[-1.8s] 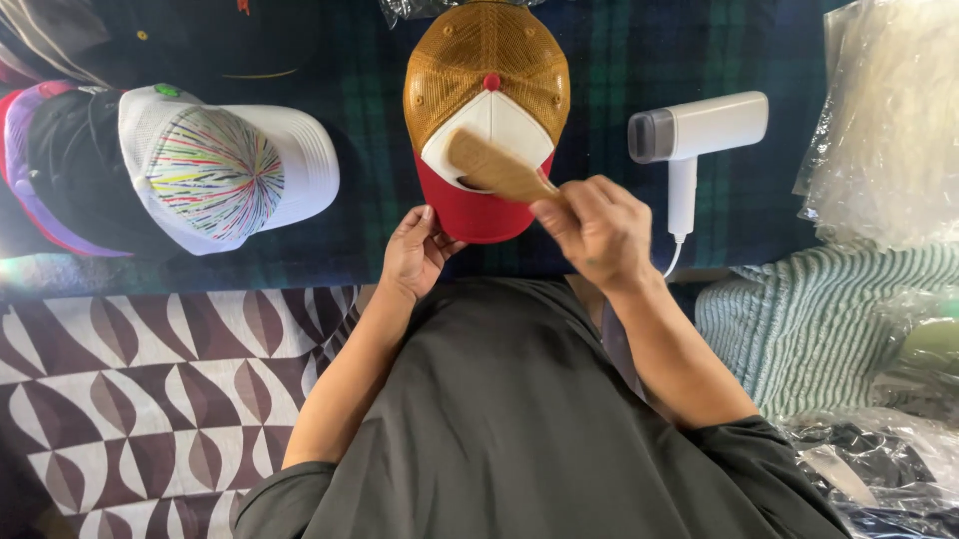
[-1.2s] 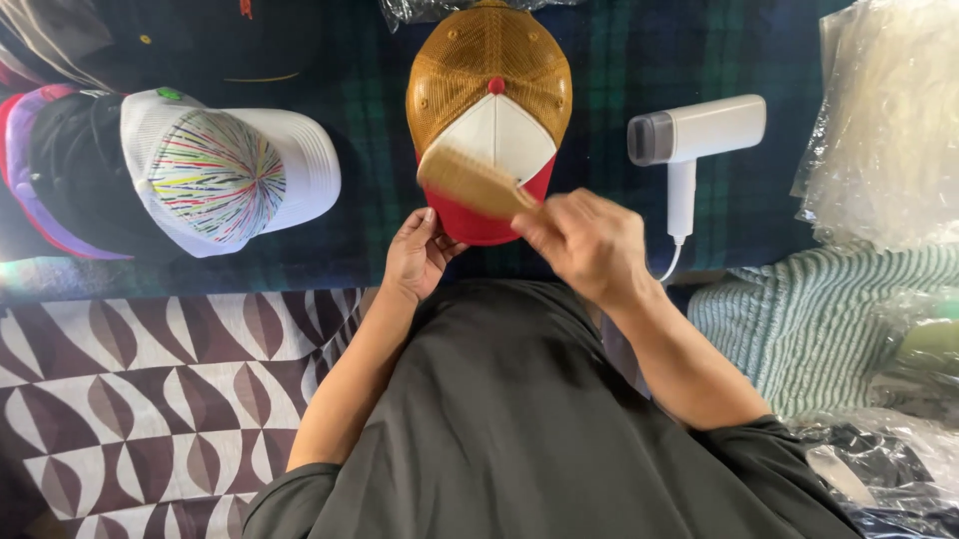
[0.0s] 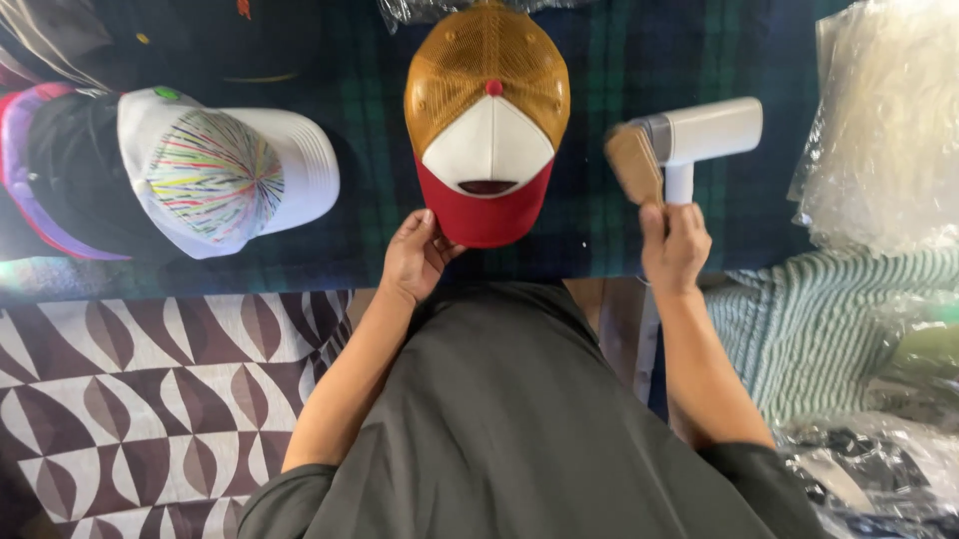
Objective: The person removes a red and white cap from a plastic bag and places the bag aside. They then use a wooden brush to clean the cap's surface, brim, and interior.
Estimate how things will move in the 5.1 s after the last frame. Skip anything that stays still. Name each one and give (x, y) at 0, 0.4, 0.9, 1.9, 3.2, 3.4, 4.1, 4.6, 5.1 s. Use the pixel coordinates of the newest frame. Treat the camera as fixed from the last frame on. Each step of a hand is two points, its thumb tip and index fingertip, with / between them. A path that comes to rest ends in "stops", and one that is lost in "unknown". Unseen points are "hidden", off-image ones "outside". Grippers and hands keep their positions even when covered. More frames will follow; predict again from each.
wooden brush: (638, 171) (600, 123) (617, 152) (618, 123) (445, 173) (407, 194) (458, 238) (376, 197) (374, 152)
left hand: (429, 213)/(433, 216) (429, 214)/(435, 217) (428, 214)/(434, 217) (428, 213)/(434, 217) (446, 211)/(461, 219) (416, 224)/(440, 234) (451, 263)/(444, 262) (381, 225)/(390, 235) (371, 181)/(396, 197)
right hand: (651, 211)/(661, 223) (616, 169)/(623, 178) (625, 197)/(621, 211) (627, 169)/(630, 193) (557, 195)/(559, 189) (561, 190)/(560, 186) (533, 198)/(537, 187) stops

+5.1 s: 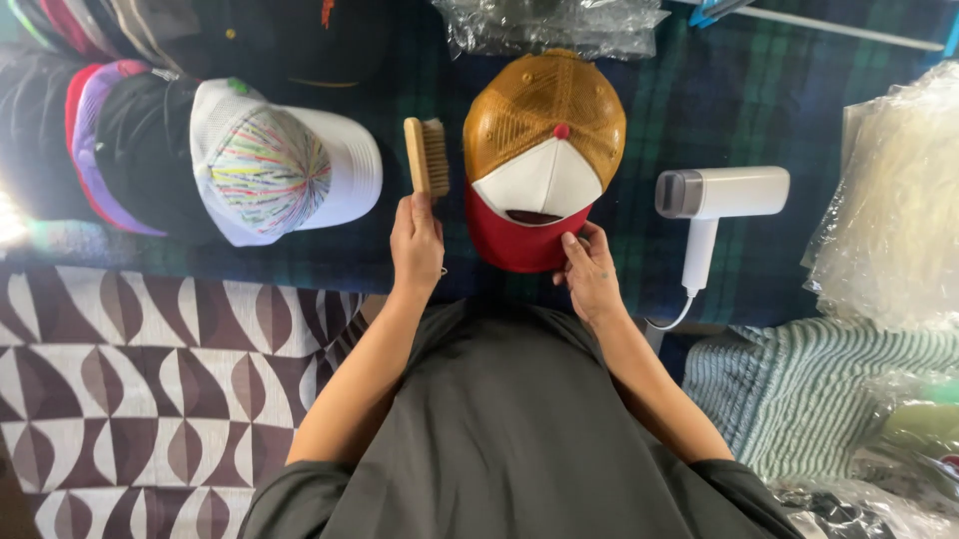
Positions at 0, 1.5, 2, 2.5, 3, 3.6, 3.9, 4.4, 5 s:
wooden brush: (424, 165) (469, 208) (464, 277) (472, 241) (603, 248) (628, 229) (621, 228) (638, 179) (663, 164)
left hand: (418, 192)/(437, 210) (457, 239)/(459, 227) (450, 303)/(434, 288) (471, 266)/(475, 254) (464, 230)/(473, 238) (465, 229)/(472, 239) (467, 231)/(473, 239) (464, 230)/(472, 237) (468, 229)/(476, 232)
right hand: (567, 234)/(571, 224) (568, 235)/(567, 224) (570, 237)/(570, 230) (501, 292)/(500, 261) (612, 278)/(628, 280) (632, 261)/(637, 265) (620, 260)/(620, 270) (642, 229)/(633, 232) (659, 205)/(630, 217)

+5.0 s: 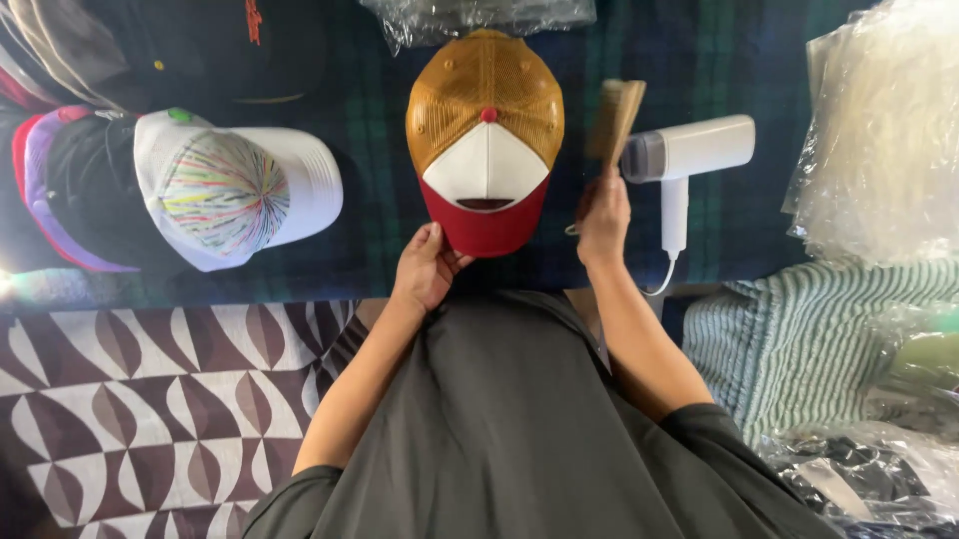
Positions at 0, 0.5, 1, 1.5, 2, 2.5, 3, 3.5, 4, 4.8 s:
wooden brush: (616, 132) (600, 153) (590, 146) (562, 23) (592, 83) (521, 137) (498, 89) (562, 85) (582, 163) (457, 140)
red and white cap with tan mesh: (485, 144) (487, 143) (488, 140) (487, 138) (485, 139) (488, 140) (483, 131) (485, 118) (486, 125) (478, 121)
left hand: (437, 224)/(444, 226) (431, 202)/(434, 196) (425, 196)/(425, 188) (418, 148)/(403, 107) (417, 152)/(402, 106) (422, 150)/(406, 107) (417, 153)/(403, 108) (417, 149)/(405, 105) (417, 151)/(403, 107) (486, 194)/(467, 151)
right hand: (618, 174)/(591, 190) (536, 206)/(560, 207) (538, 197)/(563, 200) (596, 62)/(607, 49) (615, 126)/(605, 125) (550, 180)/(556, 161) (542, 121)/(538, 97) (594, 108)/(580, 113) (594, 204)/(576, 196) (486, 216)/(491, 180)

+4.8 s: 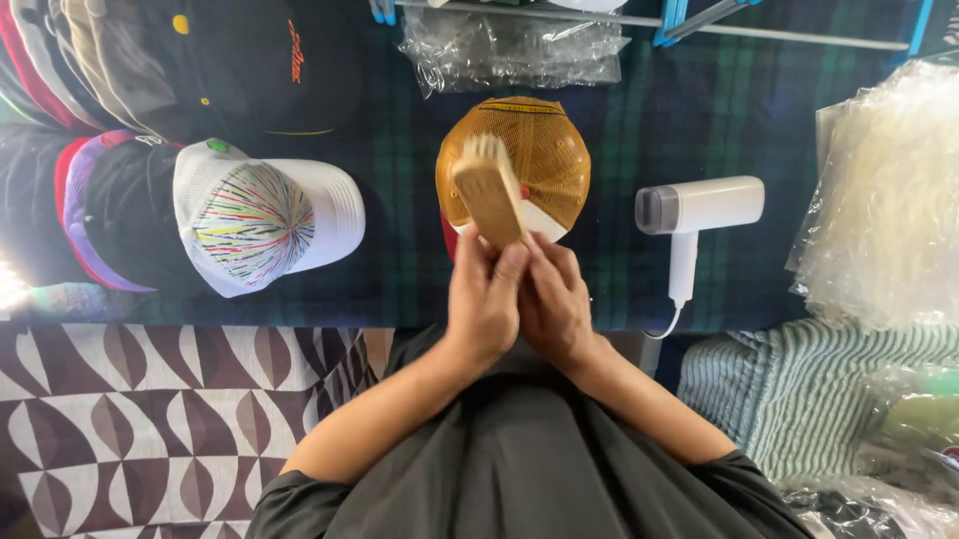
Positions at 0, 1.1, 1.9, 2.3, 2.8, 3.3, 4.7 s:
wooden brush: (491, 201) (453, 157) (494, 155) (492, 86) (421, 194) (412, 226) (464, 276)
left hand: (515, 252)/(500, 210) (434, 193)/(423, 148) (463, 190)/(459, 151) (460, 107)/(468, 85) (409, 220)/(401, 188) (408, 252)/(396, 229) (404, 245)/(449, 246)
right hand: (514, 273)/(522, 242) (573, 228)/(581, 218) (577, 231)/(579, 223) (575, 233)/(580, 227) (576, 231)/(579, 221) (552, 260)/(556, 262) (494, 305)/(496, 277)

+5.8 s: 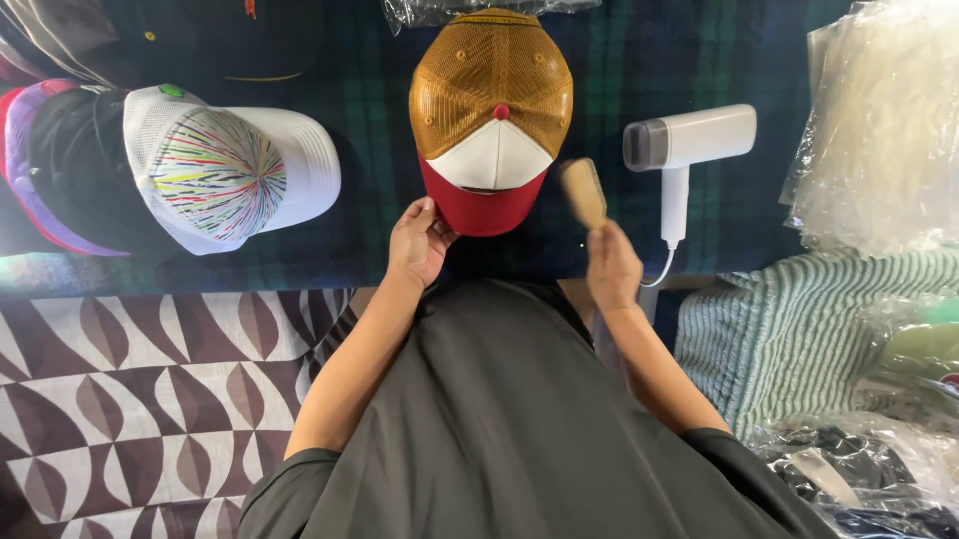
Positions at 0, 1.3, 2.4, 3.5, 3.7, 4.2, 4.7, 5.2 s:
wooden brush: (586, 199) (473, 204) (568, 142) (533, 216) (601, 175) (589, 105) (532, 77) (567, 8)
right hand: (595, 231)/(605, 221) (512, 219)/(513, 202) (581, 188)/(576, 184) (553, 237)/(564, 234) (607, 220)/(588, 229) (603, 170)/(605, 157) (583, 125)/(592, 128) (613, 43)/(597, 71)

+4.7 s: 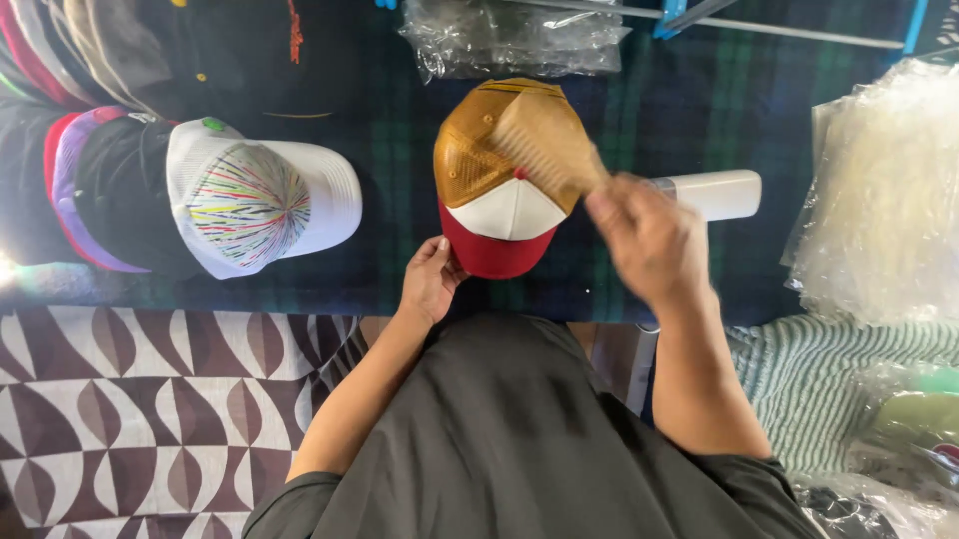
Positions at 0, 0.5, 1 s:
wooden brush: (551, 147) (585, 79) (494, 193)
red and white cap with tan mesh: (506, 177) (508, 178) (491, 162)
left hand: (444, 241)/(452, 240) (443, 242)/(449, 240) (488, 278)/(485, 232)
right hand: (597, 195)/(605, 196) (627, 115)/(610, 136) (525, 253)/(548, 239)

